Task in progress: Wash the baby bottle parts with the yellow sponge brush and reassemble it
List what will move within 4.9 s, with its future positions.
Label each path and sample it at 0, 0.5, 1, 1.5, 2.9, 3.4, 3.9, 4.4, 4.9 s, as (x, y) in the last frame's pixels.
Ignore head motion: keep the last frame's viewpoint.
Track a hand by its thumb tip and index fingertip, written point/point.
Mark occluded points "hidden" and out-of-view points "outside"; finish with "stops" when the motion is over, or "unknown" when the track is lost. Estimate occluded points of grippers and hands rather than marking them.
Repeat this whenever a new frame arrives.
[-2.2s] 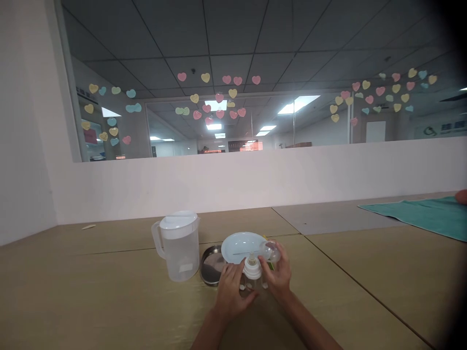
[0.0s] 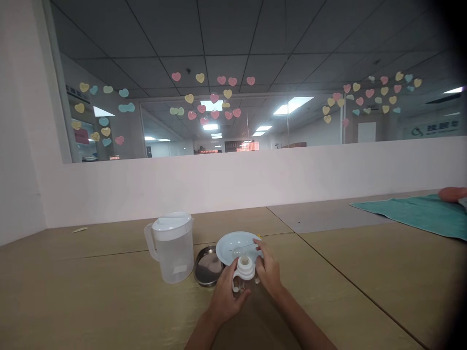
white bottle collar with nipple: (245, 262) (246, 261) (246, 258) (252, 245) (260, 247) (277, 241) (271, 244) (261, 252) (258, 249)
right hand: (258, 254)/(253, 243) (257, 255)/(256, 244) (253, 259)/(251, 250) (255, 249)/(256, 236) (258, 253)/(259, 243) (275, 239)/(279, 237) (268, 242)/(274, 239) (257, 251)/(256, 245) (253, 248)/(258, 244)

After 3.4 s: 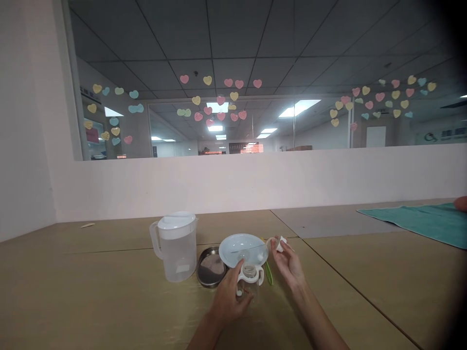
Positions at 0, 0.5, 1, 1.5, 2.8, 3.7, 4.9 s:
clear baby bottle with white handles: (249, 282) (249, 281) (249, 279) (249, 279) (253, 288) (256, 291) (249, 277)
white bottle collar with nipple: (281, 244) (275, 247) (264, 255) (261, 252) (266, 258) (269, 256) (261, 248)
left hand: (248, 294)/(243, 260) (248, 294)/(243, 261) (248, 294)/(243, 261) (249, 292)/(242, 260) (257, 305)/(246, 266) (265, 312)/(249, 267) (248, 287)/(242, 258)
right hand: (279, 242)/(284, 241) (272, 245)/(278, 243) (260, 254)/(260, 247) (256, 250)/(261, 247) (259, 256)/(263, 249) (262, 259)/(268, 254) (259, 249)/(261, 243)

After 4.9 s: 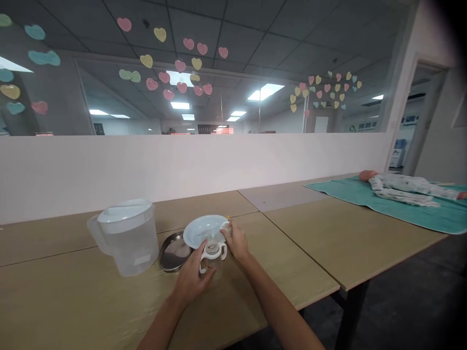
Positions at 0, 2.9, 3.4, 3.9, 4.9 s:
clear baby bottle with white handles: (212, 258) (215, 267) (215, 267) (215, 267) (212, 257)

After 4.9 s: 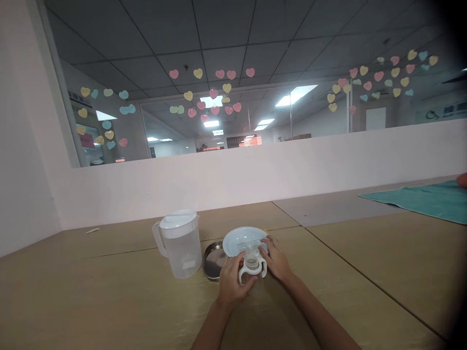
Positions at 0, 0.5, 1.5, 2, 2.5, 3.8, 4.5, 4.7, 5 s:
clear baby bottle with white handles: (252, 268) (257, 277) stops
translucent pitcher with white lid: (182, 244) (182, 244) (201, 234) (201, 235) (208, 235) (187, 242) (181, 249) stops
left hand: (255, 276)/(246, 254) (244, 266)/(236, 249) (203, 250)/(187, 239) (204, 251)/(190, 240) (211, 252)/(195, 240) (199, 254)/(169, 253) (193, 256)/(163, 259) stops
right hand: (262, 245)/(261, 242) (276, 248)/(275, 244) (274, 256)/(272, 252) stops

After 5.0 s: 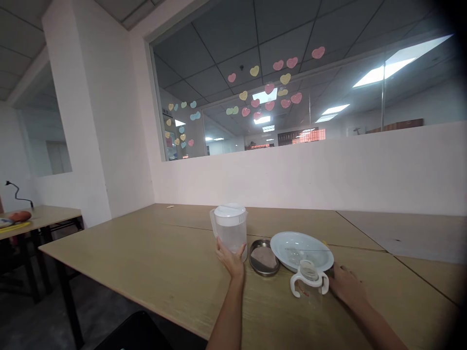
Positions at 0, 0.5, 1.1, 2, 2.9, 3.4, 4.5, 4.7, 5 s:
clear baby bottle with white handles: (309, 285) (309, 285) (309, 285) (309, 285) (309, 285) (306, 277) (268, 238) (266, 237) (265, 242)
left hand: (241, 241)/(218, 236) (242, 242)/(219, 235) (247, 242)/(225, 234) (293, 275)/(290, 258) (293, 274)/(292, 265) (313, 294)/(299, 257) (272, 240)/(268, 227) (271, 239)/(268, 227) (268, 244)/(273, 232)
right hand: (328, 272)/(330, 268) (327, 272)/(330, 267) (328, 273)/(330, 268) (329, 274)/(330, 269) (329, 274)/(330, 268) (324, 269)/(325, 264) (331, 246)/(332, 243) (334, 244)/(336, 246) (343, 241)/(335, 246)

